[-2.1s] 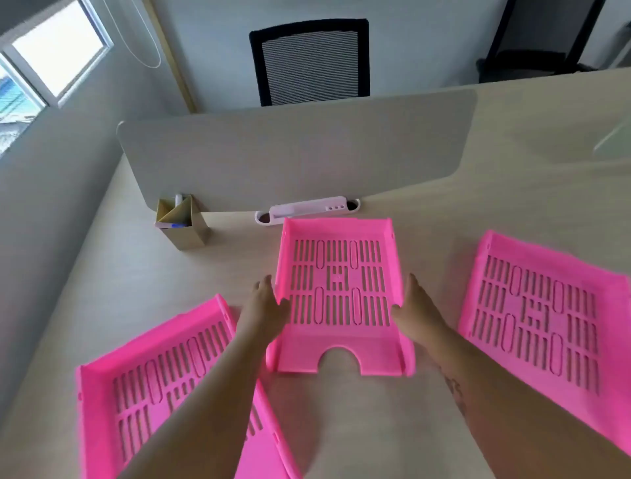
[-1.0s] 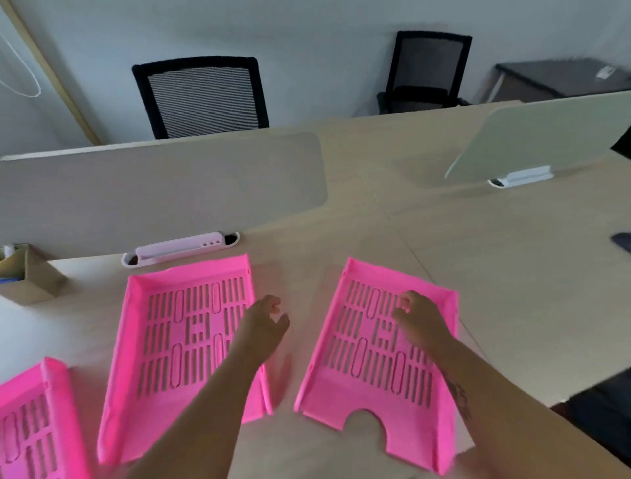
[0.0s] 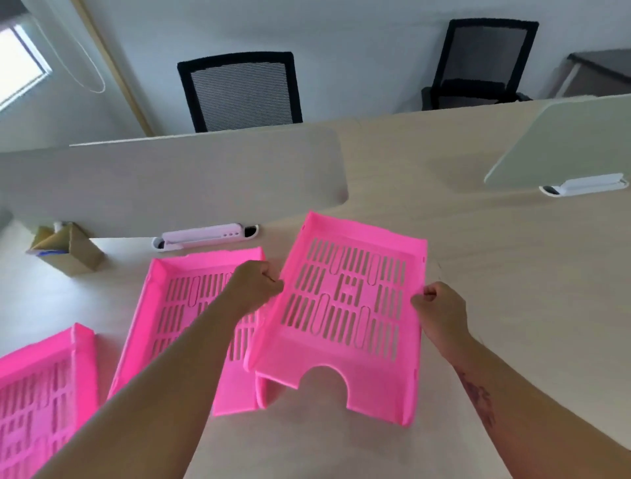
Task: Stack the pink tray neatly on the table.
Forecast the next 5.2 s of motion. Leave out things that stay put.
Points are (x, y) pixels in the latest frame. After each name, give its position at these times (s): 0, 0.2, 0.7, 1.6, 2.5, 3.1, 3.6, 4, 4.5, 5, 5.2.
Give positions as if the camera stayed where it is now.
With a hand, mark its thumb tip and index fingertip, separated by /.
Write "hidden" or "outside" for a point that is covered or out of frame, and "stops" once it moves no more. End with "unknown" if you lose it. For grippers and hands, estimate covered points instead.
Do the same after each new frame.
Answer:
pink plastic letter tray: (343, 308) (267, 306) (185, 323) (186, 321) (190, 325) stops
pink plastic letter tray: (39, 415) (39, 415) (39, 415) (39, 415) (39, 415) (42, 444) (22, 357) (187, 297) (198, 296) (203, 298) (203, 298)
left hand: (280, 287)/(274, 287) (192, 302)/(190, 303) (97, 335)/(94, 342) (99, 331)/(124, 362) outside outside outside (31, 372)/(49, 351) (61, 366)/(75, 343) (69, 375)/(88, 356) (74, 388)/(92, 364)
right hand: (419, 300)/(420, 303) (339, 280)/(340, 282) (254, 284)/(251, 290) (249, 304)/(245, 332) (58, 411)/(63, 374) outside/(88, 427) (47, 388)/(62, 346) (229, 336)/(231, 313) (248, 335)/(249, 310) (240, 348)/(242, 323) (242, 352)/(244, 327)

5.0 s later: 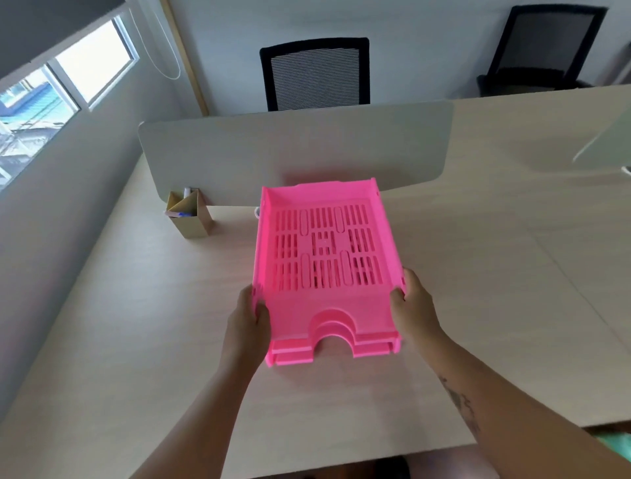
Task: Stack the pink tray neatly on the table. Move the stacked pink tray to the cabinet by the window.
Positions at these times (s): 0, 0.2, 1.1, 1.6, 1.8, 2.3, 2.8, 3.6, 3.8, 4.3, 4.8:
pink plastic letter tray: (328, 294) (328, 294) (328, 288) (306, 291) (264, 326) outside hidden hidden hidden hidden hidden
pink plastic letter tray: (328, 278) (328, 278) (326, 273) (300, 273) (250, 309) outside hidden hidden hidden hidden hidden
pink plastic letter tray: (325, 257) (323, 258) (324, 252) (290, 247) (232, 283) outside hidden hidden hidden hidden hidden
left hand: (256, 305)/(263, 292) (258, 317)/(267, 299) (267, 308)/(278, 307) (235, 329)/(253, 322) (181, 415)/(211, 398) unknown
right hand: (398, 289)/(391, 270) (397, 294)/(390, 275) (378, 299)/(374, 299) (375, 276)/(359, 274) (341, 293)/(321, 293) outside unknown

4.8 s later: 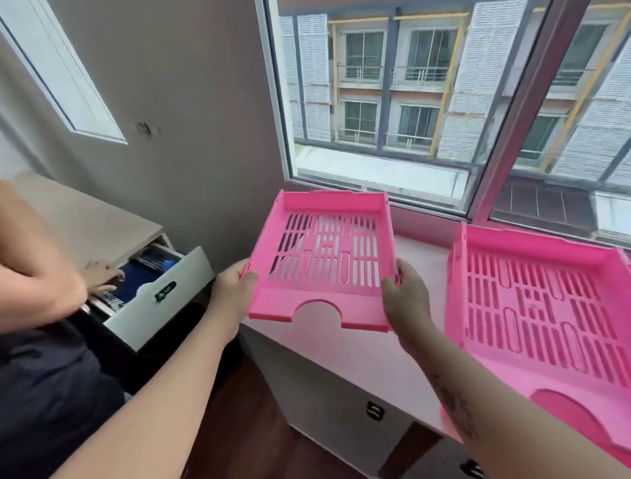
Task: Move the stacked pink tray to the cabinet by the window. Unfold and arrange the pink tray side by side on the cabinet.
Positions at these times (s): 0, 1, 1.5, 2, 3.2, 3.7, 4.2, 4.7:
pink plastic letter tray: (527, 346) (527, 346) (555, 360) outside outside stops
pink plastic letter tray: (537, 321) (537, 321) (573, 338) outside (462, 319) (463, 316) (453, 300) (455, 298)
pink plastic letter tray: (324, 257) (309, 274) (309, 274) (309, 274) (309, 274) (313, 275) (335, 262) (334, 260)
left hand: (252, 271)/(266, 258) (398, 251)/(390, 239) (502, 311)/(509, 313) (595, 338)/(609, 349) (395, 283)/(394, 270) (353, 303)/(344, 278) (367, 289)/(360, 266) (371, 291)/(361, 267)
right hand: (391, 284)/(377, 269) (520, 266)/(524, 258) outside outside (571, 373)/(565, 343) (423, 343)/(437, 318) (423, 323)/(433, 299) (424, 323)/(432, 300)

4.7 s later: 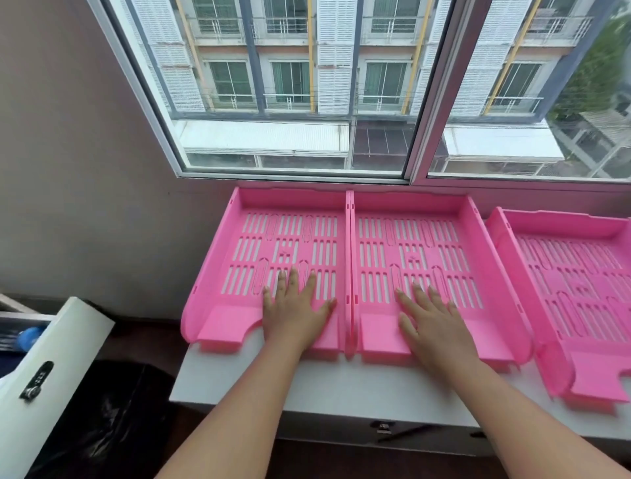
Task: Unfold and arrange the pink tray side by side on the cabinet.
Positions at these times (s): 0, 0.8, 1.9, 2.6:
pink plastic letter tray: (584, 298) (591, 307) (561, 280) (594, 285)
pink plastic letter tray: (419, 272) (431, 279) (435, 273) (440, 277)
left hand: (336, 295)/(312, 267) (467, 305)/(447, 274) (481, 296)/(457, 266) (360, 303)/(336, 277)
right hand: (402, 312)/(399, 282) (604, 327)/(605, 298) (552, 292)/(553, 266) (509, 326)/(527, 286)

